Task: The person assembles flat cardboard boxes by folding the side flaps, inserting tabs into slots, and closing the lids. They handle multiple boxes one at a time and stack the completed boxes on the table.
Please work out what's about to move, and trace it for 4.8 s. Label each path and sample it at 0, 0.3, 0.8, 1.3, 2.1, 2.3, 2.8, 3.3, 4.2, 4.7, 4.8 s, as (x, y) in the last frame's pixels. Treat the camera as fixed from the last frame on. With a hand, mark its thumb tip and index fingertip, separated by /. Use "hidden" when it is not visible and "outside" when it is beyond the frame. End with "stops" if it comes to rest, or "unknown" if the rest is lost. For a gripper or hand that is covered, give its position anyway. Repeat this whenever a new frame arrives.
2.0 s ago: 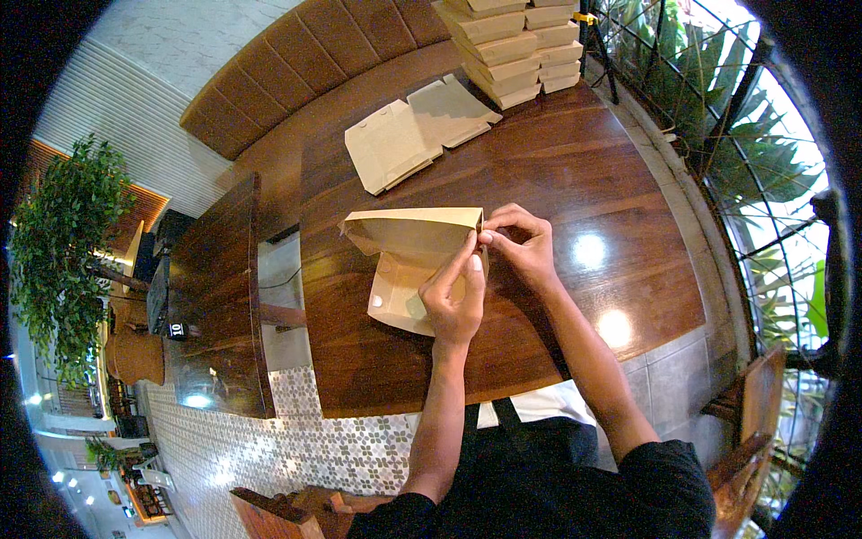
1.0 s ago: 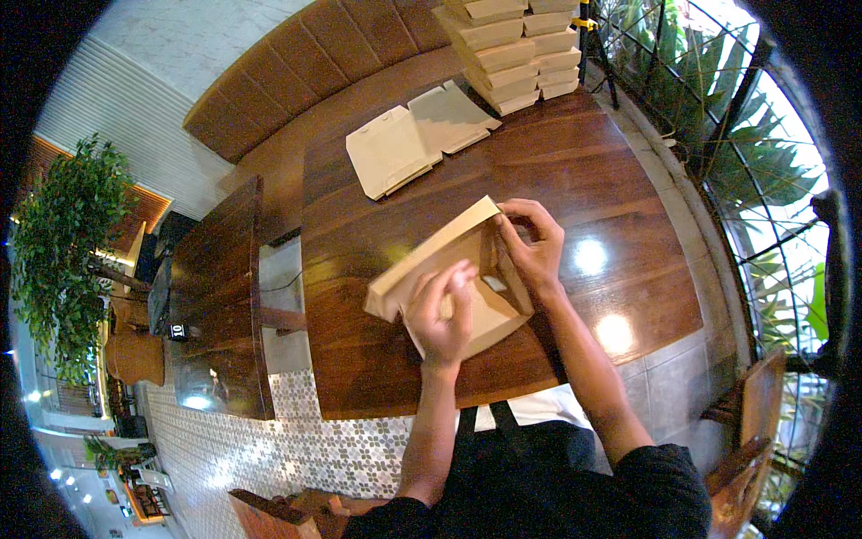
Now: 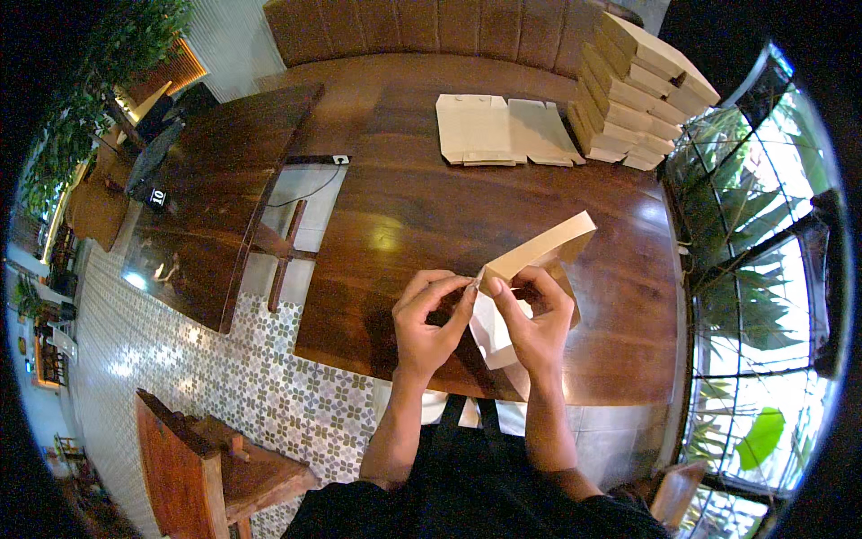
left hand: (467, 293)/(464, 282) (473, 299)/(466, 287) (478, 293)/(468, 288) (482, 304)/(473, 302) (476, 302)/(462, 298) (476, 301)/(461, 297) (485, 309)/(471, 307) (495, 312)/(479, 307) (484, 308)/(476, 298) stops
right hand: (490, 287)/(501, 281) (494, 296)/(497, 285) (490, 302)/(490, 284) (491, 305)/(497, 296) (490, 308)/(491, 296) (488, 309)/(489, 293) (495, 308)/(494, 303) (495, 302)/(488, 291) (491, 297)/(482, 283) (497, 299)/(493, 294) (497, 303)/(494, 297)

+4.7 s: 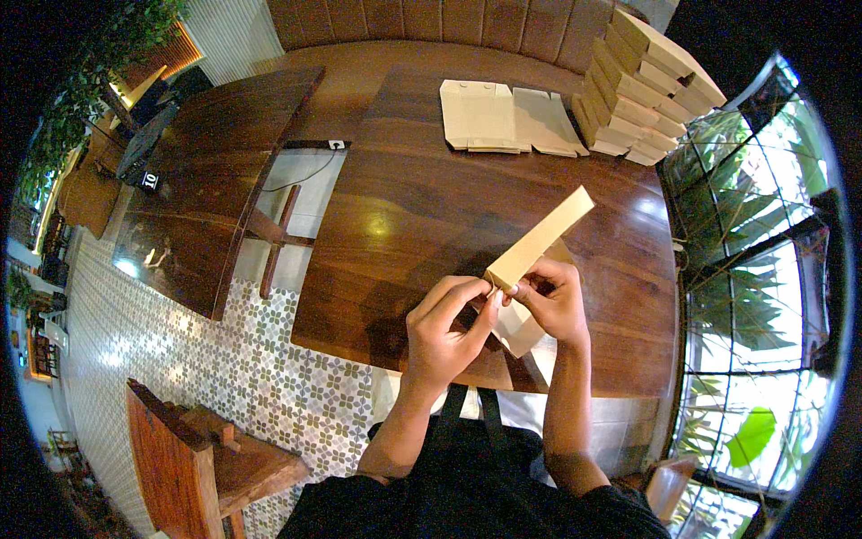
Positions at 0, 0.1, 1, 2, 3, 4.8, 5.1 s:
folded brown cardboard box: (533, 276) (537, 281) (530, 297) (546, 289) (471, 289) (496, 230) (486, 226)
left hand: (495, 296)/(487, 287) (497, 298)/(488, 290) (467, 281)/(459, 260) (479, 281)/(475, 259) (406, 244)/(401, 229) (446, 248)/(429, 190) (460, 249)/(433, 194)
right hand: (504, 287)/(500, 281) (504, 291)/(501, 285) (475, 274)/(476, 265) (485, 270)/(490, 258) (513, 306)/(513, 290) (545, 250)/(548, 216) (540, 272)/(537, 218)

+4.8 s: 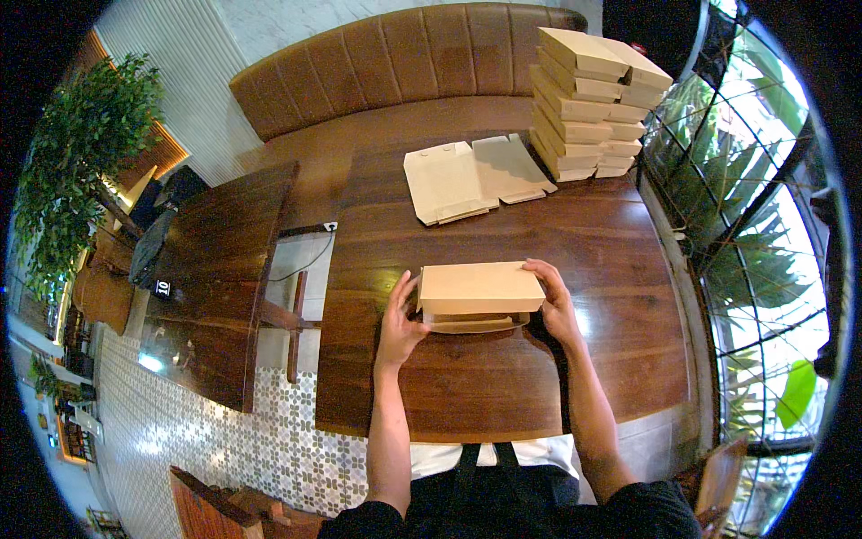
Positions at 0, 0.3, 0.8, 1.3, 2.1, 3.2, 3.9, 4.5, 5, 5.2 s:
left hand: (432, 325)/(409, 272) (449, 319)/(415, 273) (413, 315)/(399, 283) (409, 310)/(400, 282) (426, 311)/(415, 296) (428, 305)/(407, 277) (460, 328)/(421, 287) (438, 309)/(426, 289) (418, 310)/(427, 285) (408, 302)/(405, 277)
right hand: (532, 298)/(526, 266) (529, 321)/(514, 273) (510, 332)/(509, 272) (525, 296)/(521, 258) (519, 299)/(532, 258) (509, 310)/(515, 267) (515, 300)/(524, 264) (509, 299)/(514, 267) (528, 294)/(523, 276) (543, 281)/(543, 263)

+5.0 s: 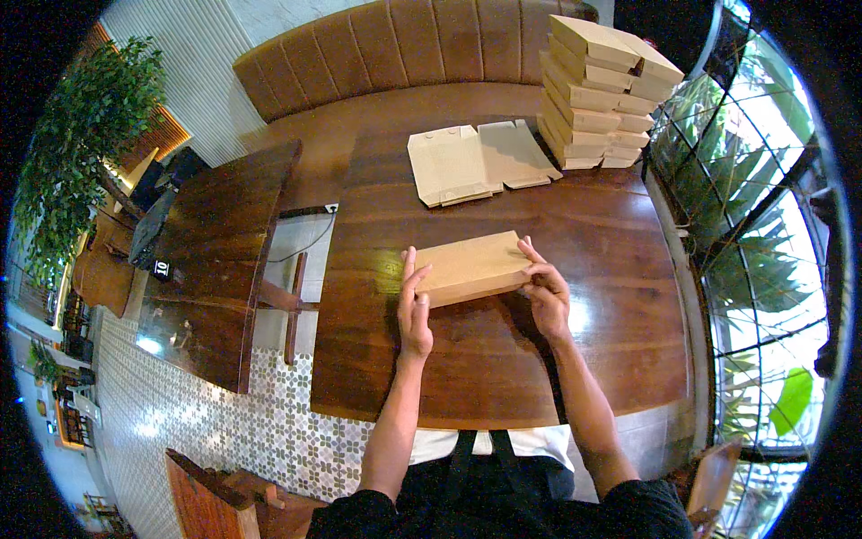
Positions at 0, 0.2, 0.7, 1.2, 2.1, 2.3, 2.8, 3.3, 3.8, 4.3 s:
folded brown cardboard box: (469, 268) (478, 272) (498, 291) (684, 55) (634, 29) (637, 36) stops
left hand: (418, 292)/(427, 266) (408, 284)/(405, 258) (445, 292)/(430, 258) (463, 298)/(468, 282) (468, 299)/(473, 288) (467, 297)/(471, 282) (453, 207)/(446, 199) (456, 206)/(454, 196) (451, 188)/(451, 190) (448, 194)/(448, 186)
right hand: (529, 280)/(526, 262) (545, 268)/(545, 250) (536, 293)/(550, 257) (710, 80)/(717, 94) (641, 42)/(677, 34) (610, 146)/(636, 134) (494, 222)/(509, 198) (494, 222)/(500, 207) stops

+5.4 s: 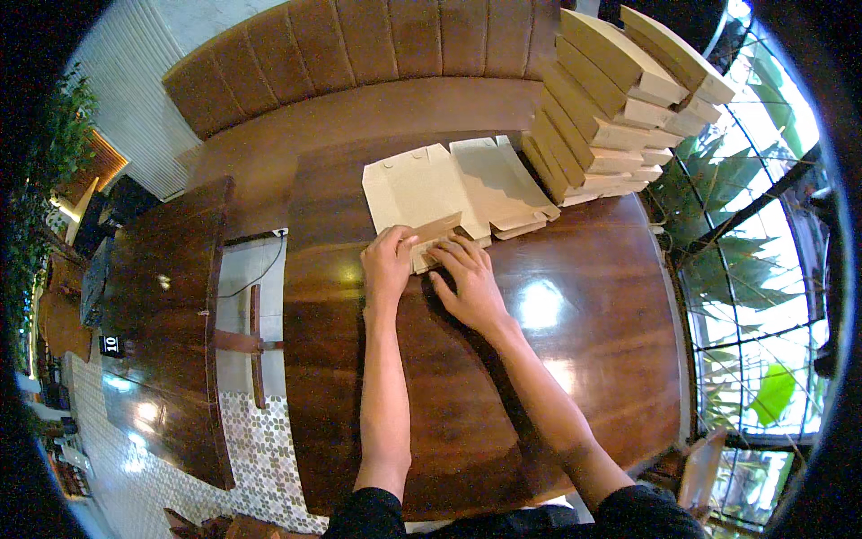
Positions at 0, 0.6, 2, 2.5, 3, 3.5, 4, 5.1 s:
flat cardboard box blank: (458, 193) (453, 199) (401, 159) (370, 174) (362, 228) (491, 361) (519, 429) (493, 402)
left hand: (414, 238)/(408, 234) (371, 252)/(367, 244) (316, 224)/(309, 218) (265, 249)/(264, 250) (244, 286)/(247, 247) (402, 409)/(384, 366) (447, 480)/(446, 457) (481, 401)/(446, 350)
right hand: (435, 278)/(436, 251) (420, 286)/(418, 256) (415, 289)/(418, 250) (416, 290)/(419, 249) (450, 262)/(439, 243) (559, 351)/(558, 339) (526, 367)/(528, 340) (520, 384)/(536, 346)

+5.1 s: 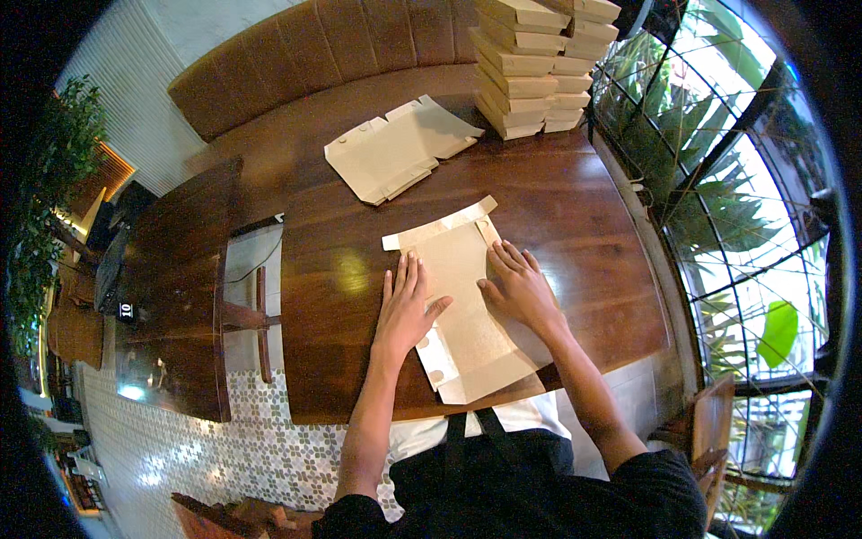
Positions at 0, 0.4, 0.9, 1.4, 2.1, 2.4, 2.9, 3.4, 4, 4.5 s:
flat cardboard box blank: (465, 307) (481, 288) (479, 284) (473, 286) (439, 295) (438, 297) (436, 299) (436, 301) (430, 299) (442, 298)
left hand: (450, 300)/(415, 256) (456, 295)/(421, 259) (438, 283)/(417, 255) (399, 279)/(401, 267) (476, 275)/(479, 238) (467, 273)/(473, 249) (467, 276)/(465, 245) (470, 278)/(482, 256) (480, 276)/(477, 259) (491, 293)/(486, 279)
right hand: (484, 282)/(495, 248) (457, 248)/(477, 212) (465, 230)/(471, 205) (530, 249)/(538, 244) (488, 284)/(493, 256) (484, 288)/(478, 262) (503, 302)/(499, 277) (505, 323)/(502, 301) (479, 330)/(490, 287) (550, 328)/(563, 302)

